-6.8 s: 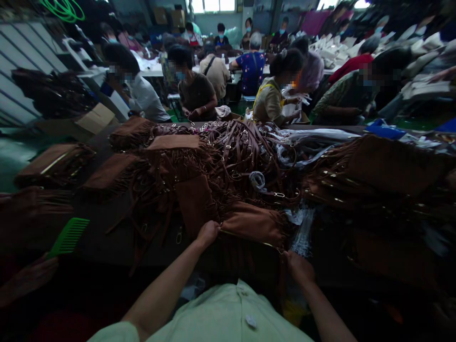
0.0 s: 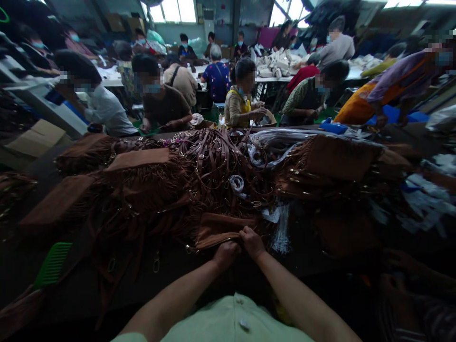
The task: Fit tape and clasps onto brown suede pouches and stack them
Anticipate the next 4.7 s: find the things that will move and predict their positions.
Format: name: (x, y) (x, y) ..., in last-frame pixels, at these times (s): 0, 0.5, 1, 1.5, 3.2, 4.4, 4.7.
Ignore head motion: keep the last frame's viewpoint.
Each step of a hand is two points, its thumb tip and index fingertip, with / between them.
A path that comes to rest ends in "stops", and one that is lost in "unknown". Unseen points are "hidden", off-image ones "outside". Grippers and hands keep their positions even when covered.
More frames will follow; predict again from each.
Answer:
brown suede fringed pouch: (224, 231) (219, 242) (222, 241) (221, 240) (222, 241) (221, 241) (225, 241)
left hand: (240, 252)/(240, 255) (239, 251)/(240, 251) (237, 251)/(238, 251) (238, 251)/(238, 251) (238, 251)/(238, 250) (236, 218)/(234, 219) (238, 186)/(242, 186)
right hand: (243, 237)/(240, 237) (241, 247)/(237, 246) (272, 234)/(270, 235) (245, 258)/(240, 260) (239, 256)/(238, 263) (238, 244)/(235, 245) (239, 246)/(236, 246)

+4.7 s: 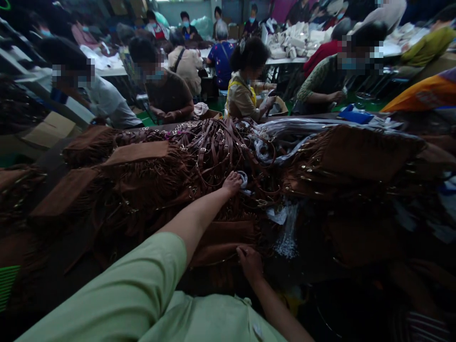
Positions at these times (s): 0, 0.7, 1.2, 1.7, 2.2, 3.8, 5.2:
coiled white-wrapped strap with clasp: (241, 180) (207, 226) (207, 229) (207, 231) stops
left hand: (241, 183)/(245, 183) (222, 234)/(221, 230) (236, 241)/(238, 237) (235, 247)/(237, 241) (234, 250)/(239, 242) (234, 243)/(236, 239) (240, 245)/(241, 242)

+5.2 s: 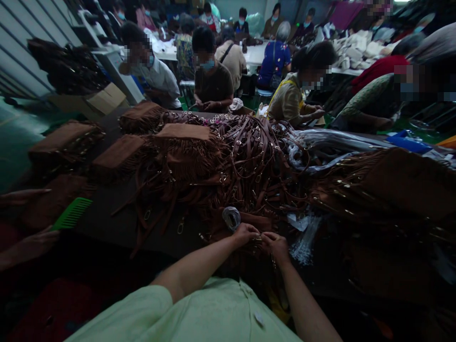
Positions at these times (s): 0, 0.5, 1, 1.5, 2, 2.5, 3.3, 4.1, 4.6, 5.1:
coiled white-wrapped strap with clasp: (232, 218) (231, 218) (231, 218) (231, 218) (231, 218) (231, 218) (241, 225) (227, 274) hidden hidden
left hand: (260, 236)/(260, 235) (260, 237)/(260, 236) (260, 237)/(259, 236) (258, 236)/(258, 237) (259, 237)/(258, 237) (257, 239)/(256, 239) (236, 221)/(233, 219) (235, 231)/(236, 232) (241, 237)/(243, 237) unknown
right hand: (261, 235)/(261, 235) (259, 236)/(259, 236) (259, 236)/(259, 236) (258, 235)/(259, 235) (258, 235)/(258, 236) (257, 239)/(256, 239) (246, 246)/(251, 226) (243, 274)/(233, 265) (258, 249)/(255, 247) (246, 242)/(245, 241)

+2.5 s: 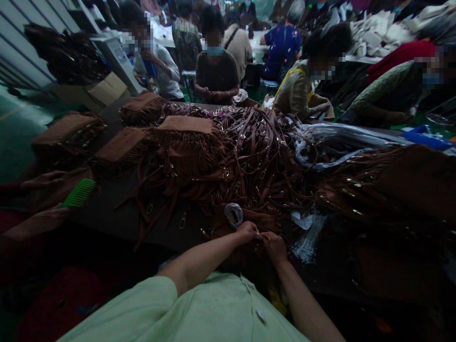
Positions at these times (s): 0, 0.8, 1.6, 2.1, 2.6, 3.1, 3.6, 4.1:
brown suede fringed pouch: (246, 231) (242, 228) (247, 225) (246, 222) (246, 222) (247, 223) (248, 225) (250, 225)
coiled white-wrapped strap with clasp: (234, 215) (244, 222) (229, 271) hidden hidden hidden hidden hidden
left hand: (260, 236)/(259, 236) (239, 218)/(236, 216) (237, 228)/(239, 228) (244, 234)/(246, 235) unknown
right hand: (260, 236)/(258, 236) (249, 243)/(254, 224) (245, 271)/(235, 263) (260, 247)/(257, 244) (248, 239)/(247, 237) (250, 235)/(252, 229) (220, 245)/(220, 250) (235, 249)/(238, 260)

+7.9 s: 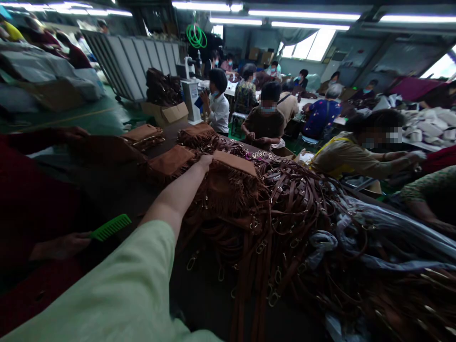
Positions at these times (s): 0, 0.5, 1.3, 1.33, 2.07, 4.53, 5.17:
brown suede fringed pouch: (238, 201) (247, 254) (271, 281) (273, 282) (271, 296) (262, 287) (262, 294)

